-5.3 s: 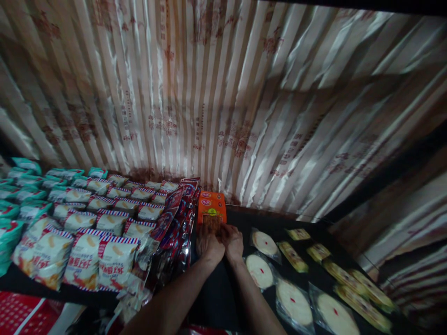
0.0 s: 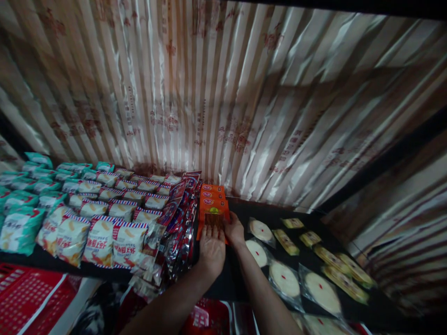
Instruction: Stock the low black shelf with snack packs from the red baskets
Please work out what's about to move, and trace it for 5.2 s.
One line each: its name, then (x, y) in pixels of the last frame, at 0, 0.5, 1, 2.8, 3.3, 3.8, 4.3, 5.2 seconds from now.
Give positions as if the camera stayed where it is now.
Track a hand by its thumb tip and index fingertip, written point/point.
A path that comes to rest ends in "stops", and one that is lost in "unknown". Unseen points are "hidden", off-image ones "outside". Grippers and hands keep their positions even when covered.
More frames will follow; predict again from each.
orange snack stick packet: (214, 221) (213, 220) (213, 220) (214, 201) stops
right hand: (225, 217)/(227, 213) (224, 220)/(222, 218) (224, 218)/(221, 216) outside unknown

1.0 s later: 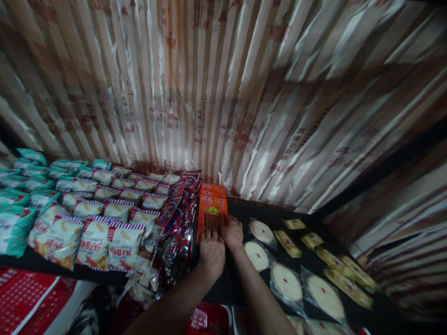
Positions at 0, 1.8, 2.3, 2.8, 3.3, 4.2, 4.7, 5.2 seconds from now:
orange snack stick packet: (213, 221) (214, 202) stops
orange snack stick packet: hidden outside outside outside outside outside (231, 264) (216, 234)
right hand: (224, 219)/(221, 216) outside unknown

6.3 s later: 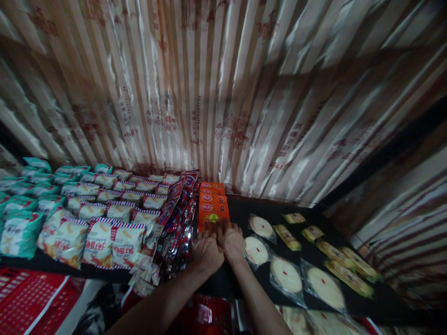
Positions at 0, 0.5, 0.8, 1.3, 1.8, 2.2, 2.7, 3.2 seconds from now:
left hand: (216, 247)/(217, 238) (222, 226)/(214, 218) (218, 218)/(211, 206) (215, 217)/(209, 208) (215, 217)/(208, 208) (216, 217)/(208, 207) (218, 220)/(205, 209) (216, 220)/(205, 210)
right hand: (221, 228)/(225, 222) (222, 230)/(222, 222) (226, 222)/(227, 213) (222, 212)/(223, 205) (220, 212)/(222, 205) (222, 218)/(222, 211) stops

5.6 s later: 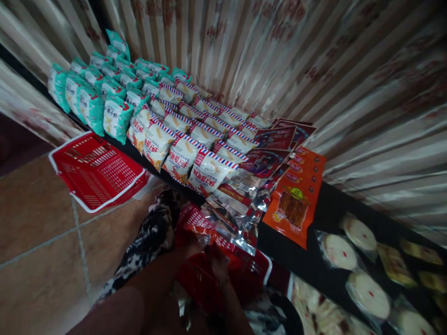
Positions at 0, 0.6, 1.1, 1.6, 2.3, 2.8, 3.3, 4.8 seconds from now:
orange snack stick packet: hidden (200, 266) (199, 279) (198, 297) outside outside (288, 309) (293, 222)

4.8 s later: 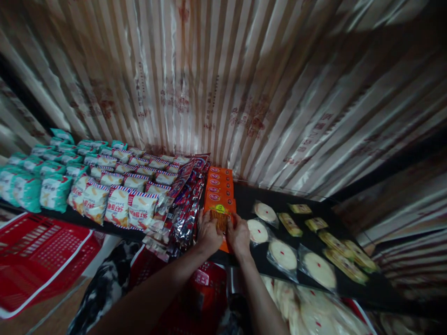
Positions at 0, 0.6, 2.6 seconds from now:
right hand: (231, 217)/(231, 212) (229, 219)/(229, 213) (183, 305)/(177, 295)

